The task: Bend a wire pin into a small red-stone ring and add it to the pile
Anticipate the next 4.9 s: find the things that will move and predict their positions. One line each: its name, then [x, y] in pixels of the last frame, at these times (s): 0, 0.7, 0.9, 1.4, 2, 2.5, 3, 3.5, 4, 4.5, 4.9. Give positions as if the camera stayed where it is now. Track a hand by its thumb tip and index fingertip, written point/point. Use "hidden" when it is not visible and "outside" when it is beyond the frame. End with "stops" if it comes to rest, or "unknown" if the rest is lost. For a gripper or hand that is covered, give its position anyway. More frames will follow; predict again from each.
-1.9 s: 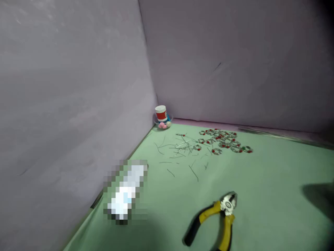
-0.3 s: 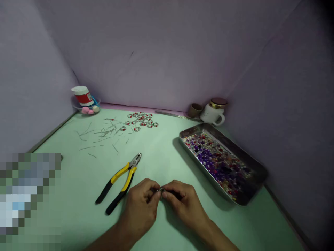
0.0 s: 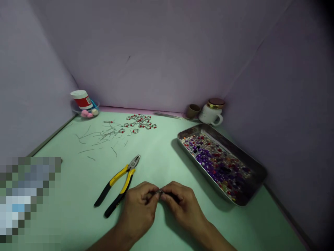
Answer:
small wire ring with red stone: [160, 192] [160, 194] [157, 189] [156, 205] [159, 196] [157, 192] [160, 193] [161, 185] [159, 187] [157, 184] [155, 186]
left hand: [160, 193]/[160, 195] [158, 192]/[159, 195] [156, 186]/[154, 189] [155, 195]/[157, 193] [158, 188]/[159, 182] [163, 198]/[160, 198] [161, 196]/[159, 201] [162, 192]/[161, 190] [158, 185]/[156, 190] [156, 183]/[156, 188] [155, 182]/[156, 184]
right hand: [163, 195]/[158, 195] [162, 194]/[157, 193] [169, 181]/[163, 175] [159, 210]/[157, 200] [162, 200]/[161, 201] [162, 197]/[161, 191] [162, 194]/[161, 196] [162, 186]/[164, 186] [165, 186]/[163, 183] [179, 186]/[178, 172] [166, 225]/[169, 235]

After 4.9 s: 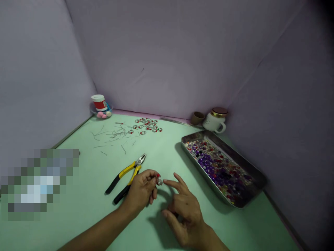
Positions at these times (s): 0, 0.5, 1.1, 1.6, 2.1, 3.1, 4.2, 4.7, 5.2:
small wire ring with red stone: [159, 181] [159, 181] [166, 192] [166, 200] [174, 192] [169, 193] [167, 209] [162, 202] [162, 195]
left hand: [159, 177]/[160, 179] [161, 186]/[165, 175] [166, 198]/[167, 188] [165, 210]/[170, 197] [159, 180]/[159, 167] [153, 177]/[154, 168] [171, 228]/[175, 210] [165, 208]/[167, 202] [163, 186]/[165, 173]
right hand: [168, 212]/[170, 219] [160, 217]/[157, 224] [154, 227]/[145, 227] [151, 231]/[150, 237] [151, 224]/[147, 189] [151, 228]/[146, 194] unknown

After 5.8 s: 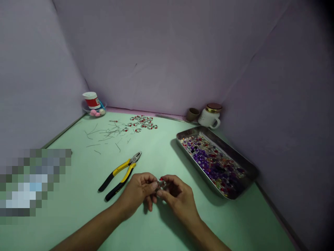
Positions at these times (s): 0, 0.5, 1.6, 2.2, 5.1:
right hand: [159, 189]/[161, 181] [164, 181]/[164, 180] [164, 185]/[162, 180] [162, 187]/[160, 184] [175, 118]/[176, 116]

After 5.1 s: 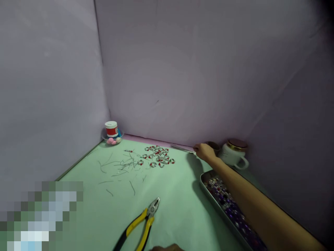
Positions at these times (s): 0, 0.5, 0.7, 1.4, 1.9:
right hand: [194, 152]/[194, 149] [195, 153]/[196, 150] [195, 154]/[195, 150] [195, 140]/[194, 139] unknown

